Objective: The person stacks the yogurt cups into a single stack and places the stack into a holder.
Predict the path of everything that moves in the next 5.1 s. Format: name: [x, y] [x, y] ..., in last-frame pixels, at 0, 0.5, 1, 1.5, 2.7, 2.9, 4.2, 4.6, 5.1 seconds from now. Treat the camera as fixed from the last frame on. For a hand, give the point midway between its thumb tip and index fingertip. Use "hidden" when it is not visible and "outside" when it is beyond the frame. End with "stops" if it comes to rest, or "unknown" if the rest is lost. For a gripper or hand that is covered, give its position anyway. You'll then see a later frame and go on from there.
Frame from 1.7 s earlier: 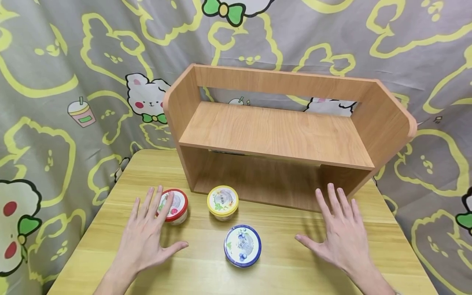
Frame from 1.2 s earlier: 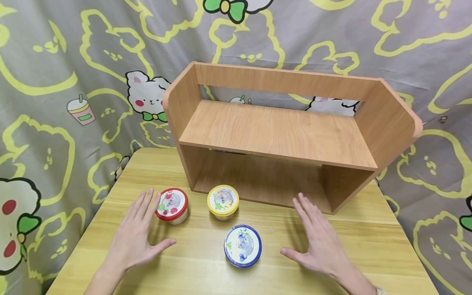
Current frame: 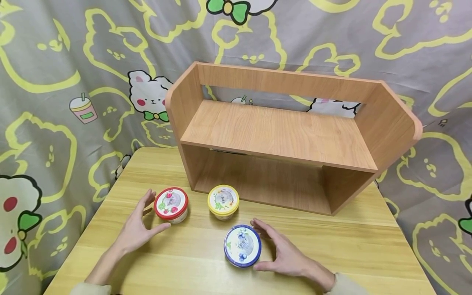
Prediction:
red-lidded yogurt cup: [172, 205] [172, 205] [172, 204] [173, 205] [185, 210] [189, 212] [228, 234] [239, 240] [241, 239]
blue-lidded yogurt cup: [243, 246] [242, 245] [242, 246] [242, 246] [241, 246] [241, 246] [247, 252] [244, 263] [244, 265]
left hand: [159, 208] [161, 207] [165, 207] [167, 207] [180, 214] [183, 215] [224, 238] [235, 243] [237, 242]

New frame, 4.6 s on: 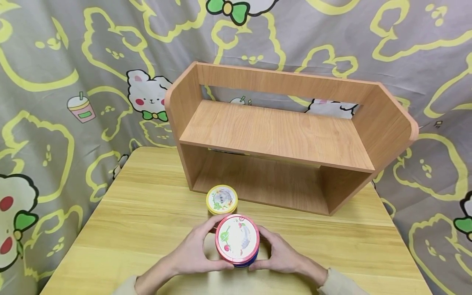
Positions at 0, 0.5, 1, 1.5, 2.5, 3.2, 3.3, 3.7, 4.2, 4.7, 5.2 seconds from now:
yellow-lidded yogurt cup: [222, 201] [222, 201] [222, 201] [222, 201] [222, 201] [222, 201] [222, 201] [216, 201] [206, 199] [203, 197] [215, 204]
left hand: [234, 242] [236, 241] [235, 241] [206, 216] [212, 202] [217, 203] [217, 204] [212, 203] [200, 201] [195, 200] [207, 207]

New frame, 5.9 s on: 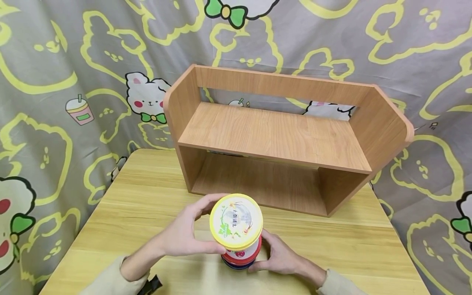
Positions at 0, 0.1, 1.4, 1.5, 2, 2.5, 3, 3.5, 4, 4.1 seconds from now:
left hand: [229, 224] [230, 225] [228, 223] [224, 224] [220, 239] [227, 249] [232, 250] stops
right hand: [246, 250] [246, 250] [245, 253] [245, 252] [245, 252] [245, 252] [245, 252] [256, 246] [290, 229] [296, 226]

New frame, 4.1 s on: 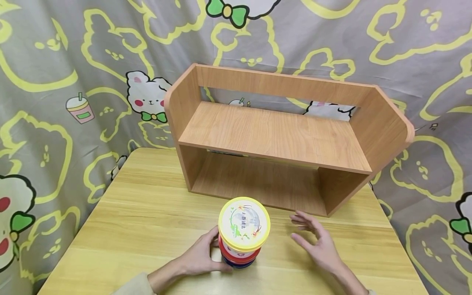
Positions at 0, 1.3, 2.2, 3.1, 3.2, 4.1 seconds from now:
red-lidded yogurt cup: [240, 252] [240, 252] [240, 252] [237, 240] [235, 234] [234, 210]
yellow-lidded yogurt cup: [244, 225] [244, 225] [244, 225] [240, 211] [238, 205] [237, 179]
blue-lidded yogurt cup: [239, 265] [238, 265] [239, 264] [236, 253] [234, 249] [232, 231]
left hand: [233, 247] [234, 249] [236, 249] [232, 241] [231, 238] [229, 222]
right hand: [296, 226] [354, 198] stops

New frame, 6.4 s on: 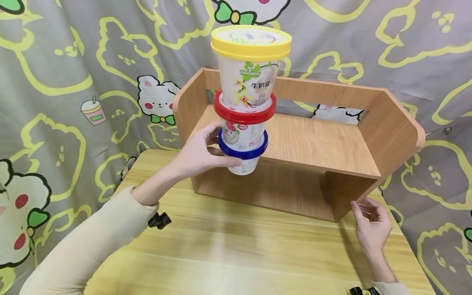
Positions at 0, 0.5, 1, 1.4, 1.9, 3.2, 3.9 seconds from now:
red-lidded yogurt cup: [244, 128] [250, 114] [246, 102] [247, 102] stops
yellow-lidded yogurt cup: [249, 66] [257, 55] [249, 51] stops
blue-lidded yogurt cup: [243, 156] [248, 143] [245, 134] [245, 132] stops
left hand: [238, 143] [244, 130] [241, 121] [242, 119] [243, 116] [227, 119] unknown

